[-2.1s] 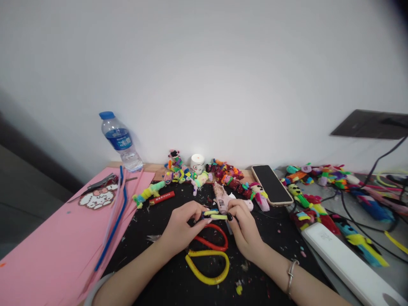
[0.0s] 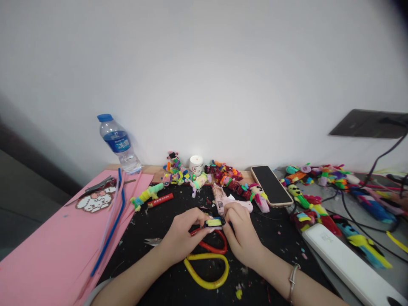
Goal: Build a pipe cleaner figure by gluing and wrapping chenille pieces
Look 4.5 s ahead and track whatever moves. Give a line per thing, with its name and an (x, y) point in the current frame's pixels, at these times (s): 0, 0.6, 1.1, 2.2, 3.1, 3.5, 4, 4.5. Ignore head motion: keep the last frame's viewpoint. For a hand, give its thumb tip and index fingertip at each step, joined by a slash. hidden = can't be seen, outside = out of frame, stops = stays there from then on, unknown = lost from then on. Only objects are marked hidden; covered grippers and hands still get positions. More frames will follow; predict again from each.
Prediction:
yellow and lilac pipe cleaner bundle: (214, 224) (208, 213) (208, 214) (210, 219) (209, 221) (211, 222) (211, 218) (208, 209)
left hand: (208, 229)/(201, 231) (207, 216)/(194, 214) (206, 218)/(200, 207) (207, 223)/(204, 217) (208, 224)/(205, 226) (209, 226)/(205, 228) (208, 221)/(203, 222) (205, 212)/(202, 209)
right hand: (227, 222)/(226, 227) (229, 224)/(219, 207) (227, 227)/(216, 209) (224, 229)/(216, 213) (224, 225)/(216, 221) (224, 227)/(218, 222) (229, 228)/(223, 215) (237, 218)/(234, 224)

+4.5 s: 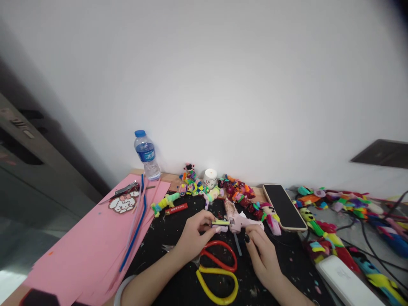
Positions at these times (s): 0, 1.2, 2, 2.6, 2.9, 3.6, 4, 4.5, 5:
yellow and lilac pipe cleaner bundle: (221, 225) (212, 215) (219, 226) (225, 235) (211, 213) (203, 215) (215, 220) (228, 242) (229, 241)
left hand: (218, 228)/(215, 224) (209, 219)/(205, 214) (215, 228)/(211, 222) (221, 236)/(219, 232) (206, 216)/(204, 214) (202, 218)/(208, 209) (211, 224)/(215, 213) (226, 248)/(230, 237) (224, 245)/(228, 244)
right hand: (248, 238)/(245, 244) (242, 237)/(244, 249) (245, 236)/(242, 230) (239, 245)/(232, 237) (248, 236)/(241, 223) (251, 232)/(243, 226) (245, 239)/(239, 229) (236, 244)/(233, 238) (236, 244)/(235, 241)

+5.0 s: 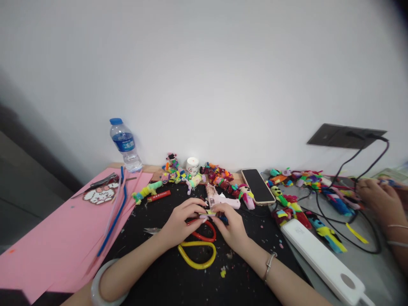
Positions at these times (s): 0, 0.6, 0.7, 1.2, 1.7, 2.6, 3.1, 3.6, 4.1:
short blue pipe cleaner piece: (221, 217) (210, 208) stops
left hand: (202, 218)/(207, 217) (205, 220)/(207, 209) (206, 218)/(207, 211) (204, 217)/(203, 208) (205, 218)/(203, 210) (206, 218)/(201, 213) (203, 214)/(202, 211) stops

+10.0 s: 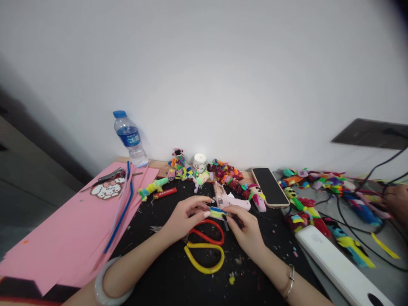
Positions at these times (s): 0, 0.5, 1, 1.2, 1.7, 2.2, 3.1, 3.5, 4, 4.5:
short blue pipe cleaner piece: (217, 210) (218, 213) (218, 212) (217, 213) (217, 217) (216, 209) (227, 218) (232, 222) hidden hidden
left hand: (208, 213)/(212, 201) (210, 217)/(214, 217) (212, 220)/(214, 213) (211, 218)/(214, 213) (212, 218)/(214, 219) (210, 216)/(211, 210) (213, 222)/(214, 214) (211, 217)/(213, 213) (212, 220)/(215, 216) (208, 211)/(209, 207)
right hand: (228, 216)/(222, 212) (225, 219)/(219, 213) (226, 219)/(221, 213) (224, 221)/(220, 210) (224, 219)/(218, 217) (225, 219)/(219, 207) (224, 220)/(218, 214) (222, 224)/(220, 210) (223, 219)/(218, 219) (231, 215)/(225, 209)

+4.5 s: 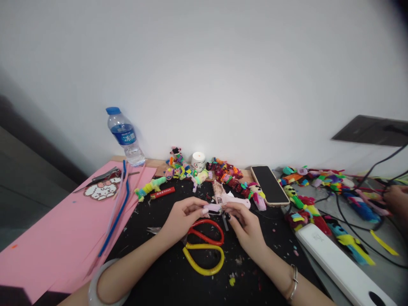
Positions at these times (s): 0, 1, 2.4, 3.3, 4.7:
yellow and lilac pipe cleaner bundle: (213, 208) (192, 194) stops
left hand: (207, 211)/(208, 207) (188, 201)/(191, 197) stops
right hand: (230, 215)/(225, 209) (237, 205)/(230, 202) (231, 208)/(228, 207) (226, 214)/(224, 214) (228, 211)/(224, 210)

